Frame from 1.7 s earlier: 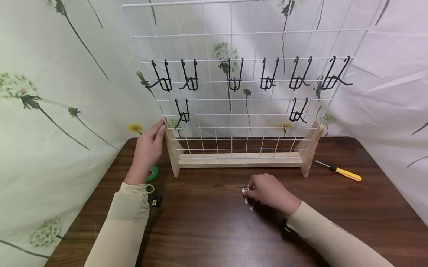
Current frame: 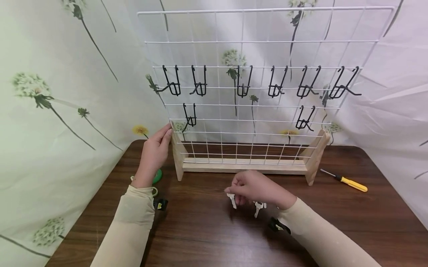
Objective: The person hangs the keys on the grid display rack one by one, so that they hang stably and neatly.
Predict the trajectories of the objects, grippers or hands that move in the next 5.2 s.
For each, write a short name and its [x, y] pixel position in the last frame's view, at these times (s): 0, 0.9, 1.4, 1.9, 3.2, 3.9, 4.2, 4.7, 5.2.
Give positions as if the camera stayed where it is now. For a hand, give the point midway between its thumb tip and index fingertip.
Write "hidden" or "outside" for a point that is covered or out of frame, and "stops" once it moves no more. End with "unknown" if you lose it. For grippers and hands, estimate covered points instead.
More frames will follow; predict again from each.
silver key with ring: [232, 200] [159, 128] [149, 109] [168, 98] [172, 97] stops
right hand: [221, 193] [150, 119] [142, 99] [157, 101] [252, 167] [248, 193] [247, 193] stops

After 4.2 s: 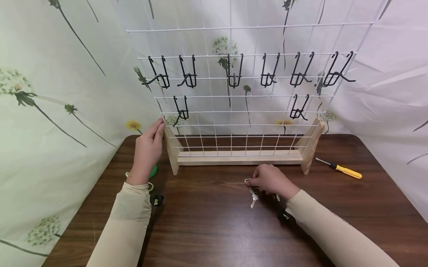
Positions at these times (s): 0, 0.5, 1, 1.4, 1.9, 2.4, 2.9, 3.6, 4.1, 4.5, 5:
silver key with ring: [251, 188] [252, 187] [252, 185] [252, 185] [251, 185] [251, 185] [247, 187] [223, 178] [200, 161] [183, 147] [183, 141]
right hand: [242, 186] [241, 185] [240, 185] [241, 184] [239, 184] [239, 185] [235, 184] [207, 173] [185, 155] [168, 139] [169, 132]

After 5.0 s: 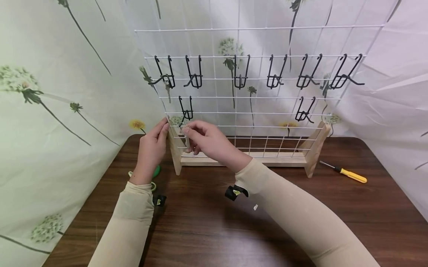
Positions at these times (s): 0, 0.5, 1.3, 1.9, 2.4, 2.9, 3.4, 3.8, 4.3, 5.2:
silver key with ring: [187, 141] [186, 131] [187, 122] stops
silver key with ring: hidden hidden [258, 183] [261, 185] [261, 187] [261, 188] [260, 187] [252, 177] [228, 155] [188, 112]
right hand: [173, 132] [175, 124] [220, 135] [249, 180] [248, 182] [248, 183] [248, 183] [240, 173] [216, 151] [176, 105]

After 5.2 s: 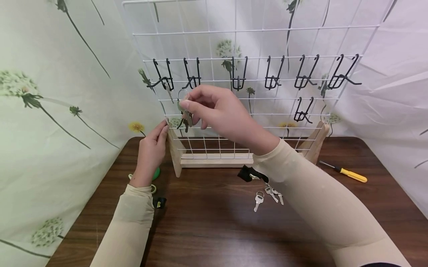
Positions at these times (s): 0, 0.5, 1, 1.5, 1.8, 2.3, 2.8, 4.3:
silver key with ring: [187, 113] [187, 108] [190, 99] [191, 97] stops
right hand: [174, 107] [177, 102] [180, 101] [185, 102] [203, 110] [245, 150] [253, 186] [249, 199]

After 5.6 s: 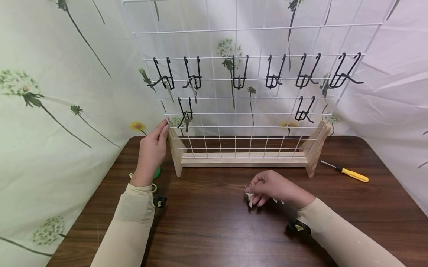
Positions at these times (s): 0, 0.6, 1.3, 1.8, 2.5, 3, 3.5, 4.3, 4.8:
silver key with ring: [250, 198] [246, 171] [236, 127] [232, 108] [236, 102] [237, 97] [238, 92] stops
right hand: [240, 192] [236, 163] [232, 116] [231, 95] [230, 92] [230, 94] [234, 106] [257, 170] [262, 183]

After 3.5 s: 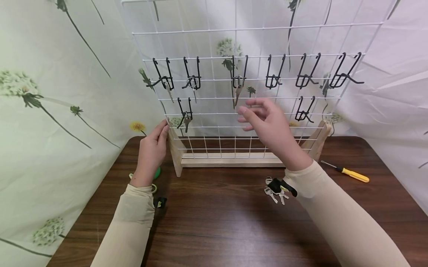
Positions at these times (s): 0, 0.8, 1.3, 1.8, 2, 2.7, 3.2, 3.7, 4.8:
silver key with ring: [269, 183] [269, 183] [270, 185] [270, 186] [270, 186] [265, 181] [257, 157] [269, 120] [272, 100]
right hand: [234, 106] [258, 170] [262, 183] [261, 185] [261, 185] [254, 177] [246, 151] [255, 112] [259, 91]

